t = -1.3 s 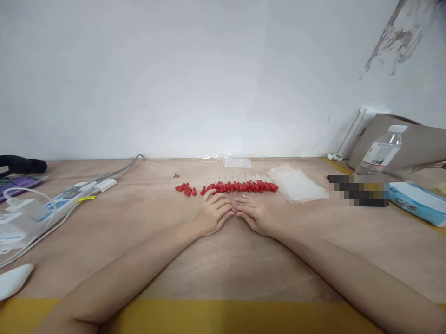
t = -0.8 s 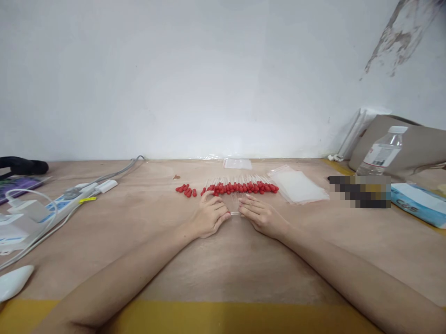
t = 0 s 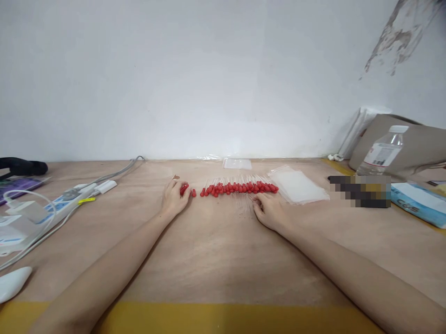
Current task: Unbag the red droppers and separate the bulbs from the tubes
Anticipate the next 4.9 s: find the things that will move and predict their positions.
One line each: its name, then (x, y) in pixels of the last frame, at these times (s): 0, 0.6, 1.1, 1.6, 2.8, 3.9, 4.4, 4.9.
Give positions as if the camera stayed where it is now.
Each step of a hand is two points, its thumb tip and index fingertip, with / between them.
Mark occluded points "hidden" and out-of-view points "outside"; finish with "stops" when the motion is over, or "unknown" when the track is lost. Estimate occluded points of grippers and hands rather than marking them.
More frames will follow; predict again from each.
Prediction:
red dropper bulb: (203, 193) (201, 189) (227, 209) (230, 210) (229, 217) hidden hidden hidden
clear dropper tube: (207, 183) (207, 181) (242, 209) (240, 210) (237, 216) (259, 201) hidden hidden
red dropper bulb: hidden hidden hidden hidden (205, 193) (205, 193) (205, 190) (219, 203)
clear dropper tube: hidden hidden hidden hidden hidden hidden (212, 181) (238, 197)
left hand: (190, 188)/(189, 186) (198, 190)/(196, 192) (223, 211)/(223, 209) (232, 215)/(236, 203) (229, 216)/(231, 219) (199, 189)/(197, 188) (205, 191)/(203, 192) (213, 207)/(216, 204)
right hand: (257, 204)/(254, 203) (250, 202)/(249, 200) (245, 213)/(239, 197) (242, 212)/(236, 209) (245, 216)/(238, 214) (263, 203)/(258, 204) (252, 202)/(251, 205) (250, 206)/(249, 185)

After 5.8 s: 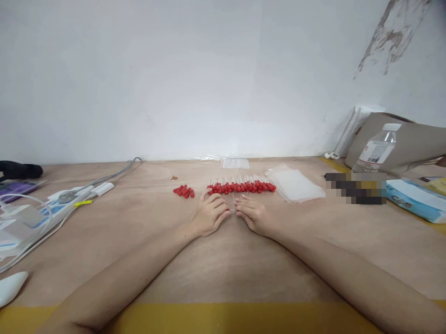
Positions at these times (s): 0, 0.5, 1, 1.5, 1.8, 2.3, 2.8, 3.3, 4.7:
red dropper bulb: (227, 211) (226, 215) (183, 186) (179, 189) hidden hidden hidden hidden hidden
clear dropper tube: (236, 212) (235, 215) (255, 194) (253, 202) hidden hidden hidden hidden hidden
red dropper bulb: hidden hidden (208, 190) (208, 190) (208, 190) (206, 183) (221, 203) (227, 207) (188, 191)
clear dropper tube: hidden hidden hidden hidden (212, 180) (216, 174) (236, 203) (237, 207) (251, 195)
left hand: (230, 212)/(229, 213) (227, 215)/(224, 220) (184, 185)/(187, 180) (181, 181)/(181, 183) (200, 187)/(198, 186) (203, 186)/(201, 186) (215, 206)/(217, 204) (228, 210)/(231, 206) (199, 192)/(203, 195)
right hand: (239, 214)/(232, 212) (244, 216)/(236, 215) (262, 198)/(256, 193) (256, 200)/(255, 200) (251, 203)/(253, 201) (257, 195)/(255, 193) (244, 212)/(238, 199) (239, 211)/(234, 206) (258, 198)/(252, 195)

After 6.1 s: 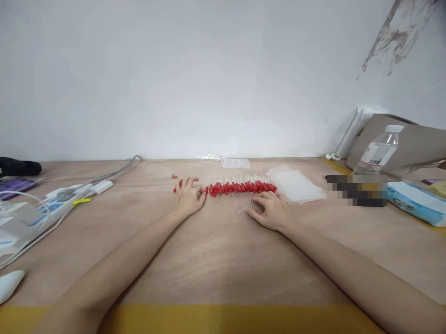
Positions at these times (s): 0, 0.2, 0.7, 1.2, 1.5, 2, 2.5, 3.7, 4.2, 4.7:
red dropper bulb: (207, 189) (206, 189) (207, 194) (225, 212) (227, 211) (229, 213) (189, 182) hidden hidden hidden
clear dropper tube: hidden (211, 181) (220, 186) (238, 211) (237, 211) (236, 214) (255, 192) hidden hidden hidden
red dropper bulb: hidden hidden hidden hidden hidden hidden (211, 188) (211, 188) (206, 188) (228, 214)
clear dropper tube: hidden hidden hidden hidden hidden hidden hidden hidden (216, 178) (240, 214)
left hand: (206, 193)/(202, 194) (209, 193)/(203, 191) (204, 196)/(203, 194) (216, 215)/(222, 213) (229, 216)/(233, 206) (228, 215)/(230, 216) (187, 184)/(192, 182) (212, 193)/(208, 191) (203, 194)/(201, 193) (219, 216)/(221, 215)
right hand: (248, 209)/(252, 202) (249, 206)/(252, 202) (253, 201)/(253, 186) (239, 214)/(233, 209) (239, 214)/(233, 210) (242, 216)/(231, 215) (262, 196)/(258, 189) (257, 203)/(255, 200) (256, 199)/(256, 188) (241, 217)/(233, 205)

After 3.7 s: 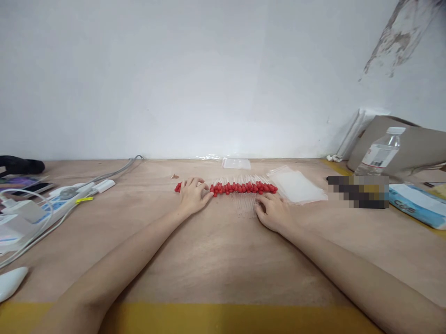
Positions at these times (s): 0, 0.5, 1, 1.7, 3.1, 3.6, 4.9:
red dropper bulb: (211, 188) (207, 188) (228, 215) (230, 214) (172, 187) hidden hidden
clear dropper tube: hidden (216, 178) (240, 215) (237, 215) (266, 196) (263, 203) hidden
left hand: (212, 193)/(208, 192) (203, 194)/(202, 193) (219, 216)/(222, 215) (231, 213)/(232, 212) (172, 182)/(174, 186) (198, 188)/(196, 186) (202, 188)/(202, 186)
right hand: (258, 204)/(256, 201) (256, 200)/(257, 188) (242, 217)/(233, 205) (238, 216)/(231, 215) (270, 201)/(268, 198) (267, 202)/(264, 199) (259, 196)/(256, 191)

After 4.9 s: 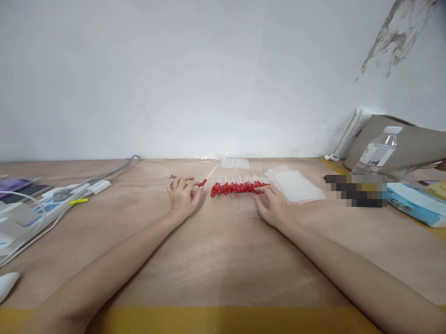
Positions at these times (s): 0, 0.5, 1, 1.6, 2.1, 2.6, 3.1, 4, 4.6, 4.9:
red dropper bulb: (202, 183) (223, 216) (225, 218) (224, 222) (222, 225) (173, 182) (170, 186) hidden hidden hidden
clear dropper tube: (213, 171) (236, 216) (233, 219) (232, 221) (231, 225) (260, 192) (262, 197) hidden hidden hidden
red dropper bulb: hidden hidden hidden hidden hidden hidden (213, 190) (215, 187) (214, 183) (206, 197)
clear dropper tube: hidden hidden hidden hidden hidden hidden hidden hidden (222, 178) (221, 189)
left hand: (200, 188)/(200, 186) (218, 217)/(222, 214) (225, 218)/(228, 216) (225, 222)/(223, 225) (223, 226)/(219, 229) (175, 182)/(178, 178) (174, 184)/(173, 184) (216, 189)/(219, 184) (214, 183)/(216, 183) (200, 203)/(205, 198)
right hand: (257, 196)/(255, 190) (238, 218)/(232, 210) (233, 220)/(228, 218) (236, 224)/(231, 221) (241, 227)/(234, 224) (267, 196)/(262, 193) (269, 199)/(267, 199) (263, 202)/(258, 204) (259, 201)/(257, 197) (255, 205)/(253, 189)

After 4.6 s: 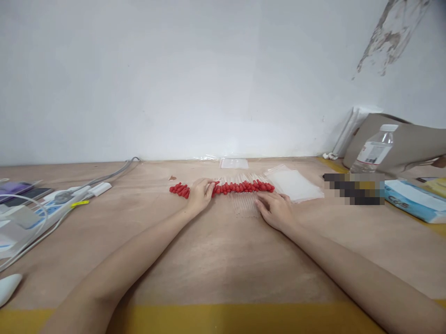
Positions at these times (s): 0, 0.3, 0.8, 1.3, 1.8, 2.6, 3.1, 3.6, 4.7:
red dropper bulb: (214, 184) (205, 198) (222, 216) (223, 222) (221, 226) (172, 179) hidden hidden hidden
clear dropper tube: (221, 178) (220, 189) (234, 215) (229, 222) (231, 225) (251, 198) hidden hidden hidden
red dropper bulb: hidden hidden hidden hidden hidden (212, 189) (212, 189) (212, 187) (226, 214)
clear dropper tube: hidden hidden hidden hidden hidden hidden hidden (216, 180) (234, 215)
left hand: (213, 183)/(216, 183) (200, 203)/(204, 198) (216, 226)/(225, 212) (222, 220)/(223, 223) (221, 225)/(220, 231) (174, 181)/(172, 180) (175, 173)/(177, 173) (213, 184)/(209, 189) (227, 218)/(229, 213)
right hand: (258, 200)/(256, 197) (254, 204)/(252, 189) (238, 217)/(232, 212) (231, 223)/(232, 222) (241, 226)/(234, 225) (256, 200)/(252, 200) (245, 209)/(246, 201) (256, 199)/(254, 199) (235, 217)/(230, 214)

